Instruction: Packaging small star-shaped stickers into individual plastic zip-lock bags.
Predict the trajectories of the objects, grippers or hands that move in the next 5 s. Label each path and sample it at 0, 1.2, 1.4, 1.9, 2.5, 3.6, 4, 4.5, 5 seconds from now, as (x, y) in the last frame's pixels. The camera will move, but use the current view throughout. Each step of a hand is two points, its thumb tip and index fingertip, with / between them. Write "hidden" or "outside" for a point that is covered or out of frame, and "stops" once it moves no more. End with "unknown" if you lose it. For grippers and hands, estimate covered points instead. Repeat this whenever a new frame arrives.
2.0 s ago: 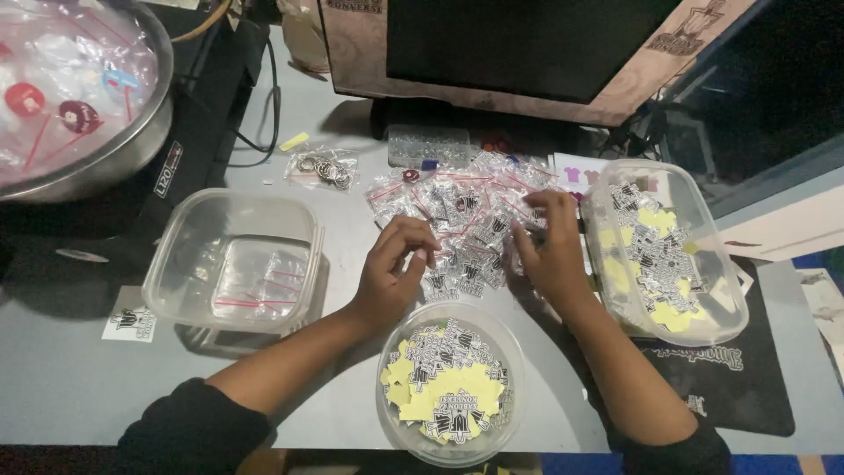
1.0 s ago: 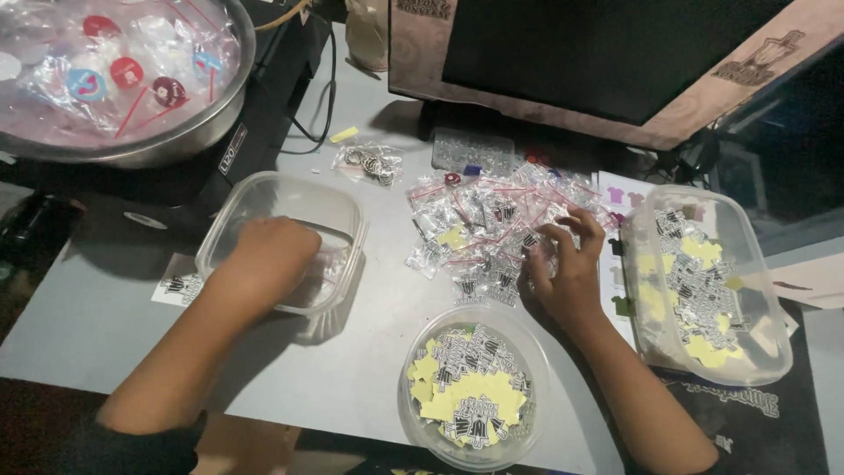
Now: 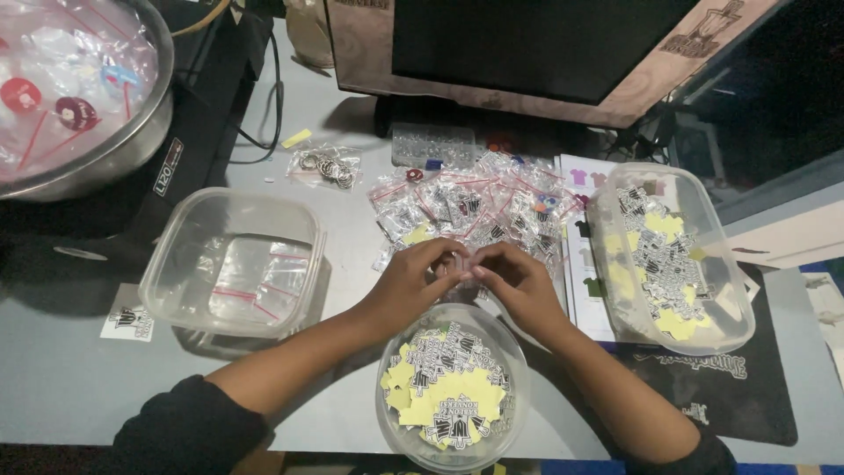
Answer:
left hand: (466, 279)/(469, 249) (460, 285)/(453, 284) (463, 284)/(452, 285) (467, 285)/(447, 282) (461, 278)/(450, 285) (462, 273)/(437, 282) (439, 247)/(440, 239) (434, 241)/(429, 246) (439, 244)/(436, 241)
right hand: (472, 274)/(469, 263) (457, 282)/(463, 276) (462, 281)/(466, 277) (455, 283)/(461, 275) (452, 284)/(460, 275) (471, 267)/(472, 261) (469, 264)/(472, 246) (484, 250)/(483, 242) (484, 264)/(471, 257)

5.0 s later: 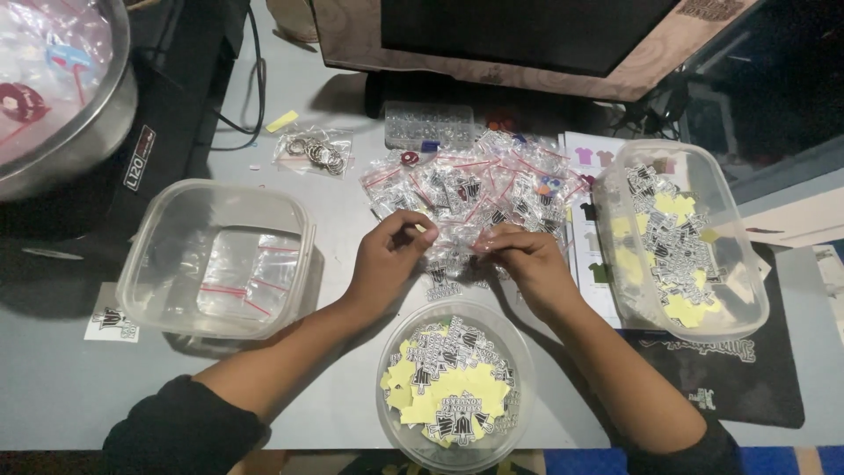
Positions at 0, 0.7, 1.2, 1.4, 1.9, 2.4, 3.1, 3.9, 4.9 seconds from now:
small clear zip-lock bag with red seal: (456, 245) (446, 255) (445, 257) (439, 256) (441, 259) (432, 258) (436, 257) (443, 259) (453, 268)
black-and-white sticker with yellow backing: hidden hidden hidden hidden hidden hidden (486, 277) (482, 265) (484, 247)
left hand: (436, 234)/(433, 230) (455, 267)/(456, 235) (448, 264)/(453, 242) (454, 268)/(457, 233) (454, 275)/(457, 237) (457, 277)/(455, 232) (457, 276)/(455, 233) (460, 280)/(453, 234) (467, 283)/(461, 246)
right hand: (485, 254)/(471, 247) (479, 262)/(459, 255) (465, 270)/(464, 265) (463, 268)/(462, 263) (470, 274)/(461, 268) (462, 358)/(448, 344) (508, 280)/(504, 264) (471, 265)/(475, 252) (472, 269)/(469, 262)

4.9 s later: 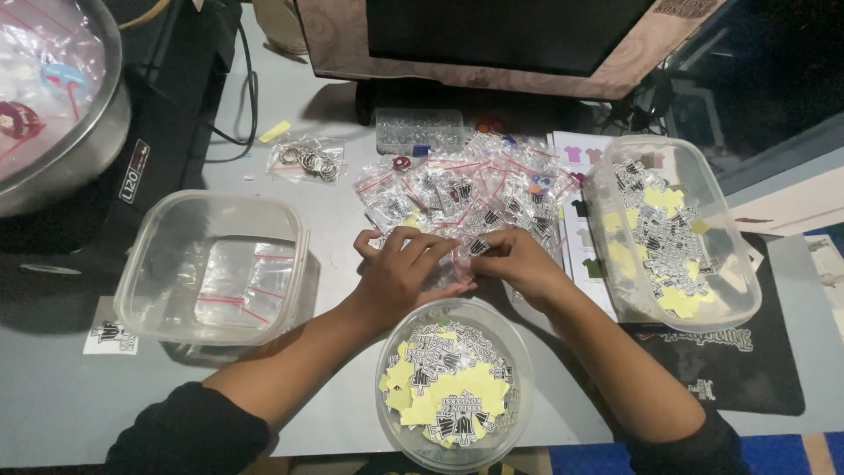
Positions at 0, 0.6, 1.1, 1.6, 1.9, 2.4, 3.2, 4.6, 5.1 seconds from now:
black-and-white sticker with yellow backing: (477, 247) (477, 250) (482, 250) (481, 255) (476, 257) (488, 251) (478, 245) (489, 227) (475, 242)
left hand: (462, 283)/(454, 246) (461, 283)/(453, 248) (461, 281)/(451, 247) (461, 284)/(451, 252) (462, 286)/(453, 252) (462, 279)/(449, 249) (460, 279)/(452, 242) (457, 280)/(453, 230) (455, 276)/(453, 227)
right hand: (466, 269)/(463, 262) (460, 270)/(452, 256) (454, 261)/(455, 257) (457, 269)/(457, 261) (460, 268)/(458, 261) (473, 270)/(461, 265) (471, 265)/(468, 252) (482, 243)/(491, 234) (460, 255)/(474, 256)

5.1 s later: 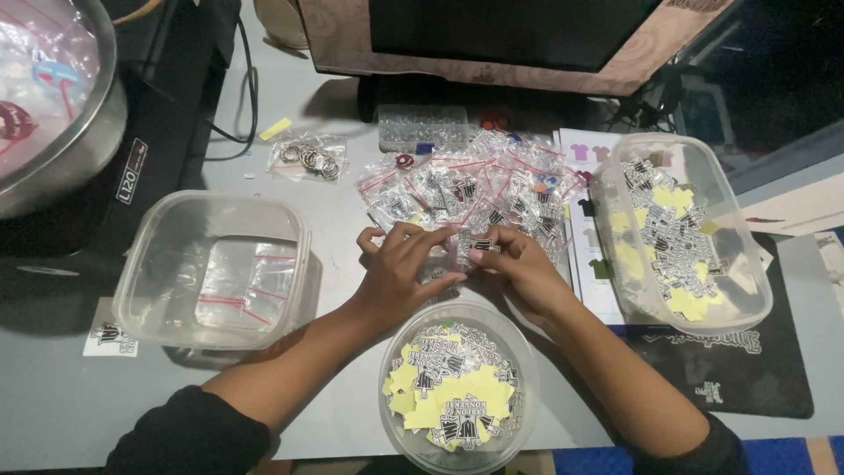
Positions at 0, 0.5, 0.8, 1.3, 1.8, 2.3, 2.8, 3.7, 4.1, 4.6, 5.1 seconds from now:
small clear zip-lock bag with red seal: (442, 259) (448, 265) (454, 270) (453, 276) (453, 279) (450, 270) (453, 275) (452, 272) (460, 256) (448, 268) (432, 260)
black-and-white sticker with yellow backing: (480, 244) (477, 259) (478, 265) (479, 269) (475, 271) (464, 267) (467, 269) (459, 269) (456, 255) (445, 266) (430, 257)
left hand: (459, 278)/(457, 229) (447, 259)/(446, 250) (450, 266)/(449, 257) (456, 274)/(453, 269) (457, 274)/(456, 266) (452, 260)/(451, 254) (460, 265)/(464, 258) (458, 269)/(459, 252) (450, 255)/(435, 249) (467, 287)/(461, 242) (458, 276)/(451, 235)
right hand: (464, 257)/(478, 258) (466, 269)/(482, 256) (464, 283)/(459, 262) (466, 287)/(462, 273) (457, 282)/(456, 270) (459, 271)/(454, 261) (462, 281)/(466, 265) (463, 274)/(462, 264) (480, 260)/(479, 256) (461, 267)/(461, 252) (442, 376)/(445, 355)

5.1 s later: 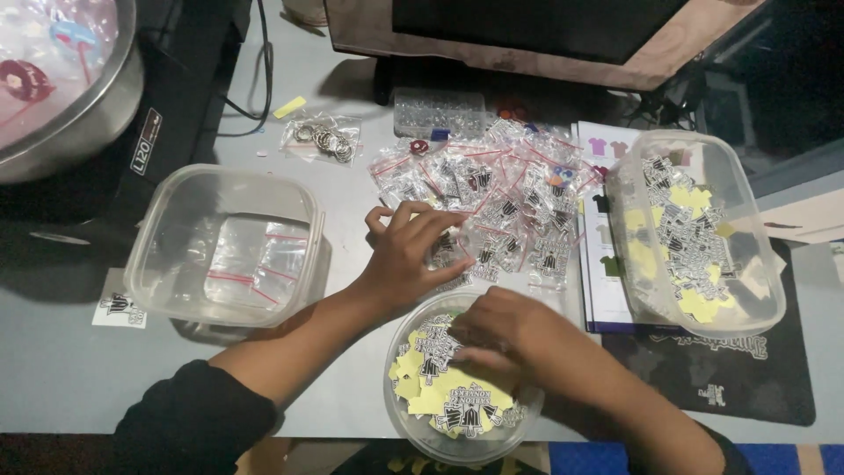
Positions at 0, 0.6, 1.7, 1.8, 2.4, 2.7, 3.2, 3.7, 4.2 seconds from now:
small clear zip-lock bag with red seal: (446, 247) (447, 244) (460, 252) (461, 253) (463, 257) (460, 257) stops
black-and-white sticker with yellow backing: (444, 244) (444, 241) (457, 252) (457, 253) (458, 257) (455, 259) hidden hidden hidden
black-and-white sticker with yellow backing: hidden (470, 293) (498, 242) (495, 242) (495, 245) (490, 245) (486, 246) (481, 252) (476, 255)
left hand: (472, 264)/(467, 223) (468, 261)/(465, 216) (474, 264)/(470, 230) (474, 265)/(470, 232) (477, 268)/(475, 236) (481, 268)/(477, 233) (465, 253)/(463, 238) stops
right hand: (452, 364)/(456, 343) (484, 299)/(475, 299) (478, 251)/(484, 241) (476, 254)/(481, 243) (473, 254)/(475, 247) (472, 252)/(465, 226) (466, 251)/(475, 240) (470, 259)/(473, 247) (474, 258)/(475, 243)

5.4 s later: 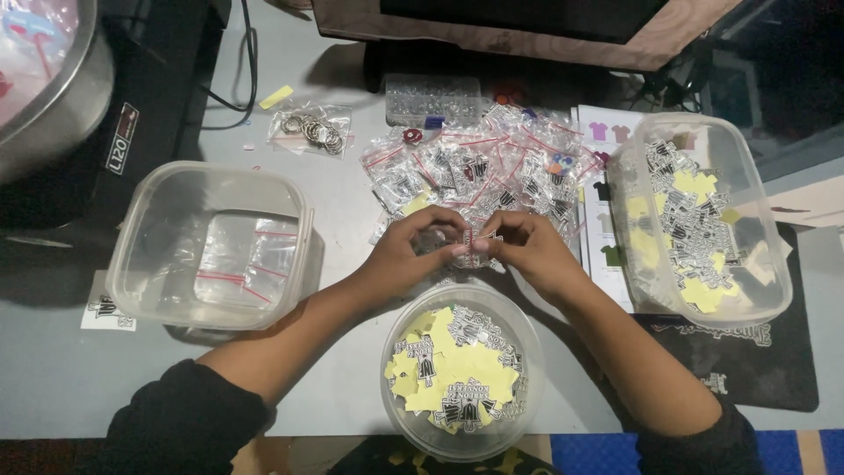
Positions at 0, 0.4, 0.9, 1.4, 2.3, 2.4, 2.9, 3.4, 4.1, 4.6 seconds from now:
left hand: (467, 254)/(467, 228) (458, 244)/(458, 215) (456, 243)/(462, 219) (459, 242)/(463, 232) (457, 247)/(467, 223) (456, 247)/(467, 221) (454, 242)/(463, 218) (463, 253)/(476, 225) (456, 249)/(466, 220) (464, 254)/(476, 224)

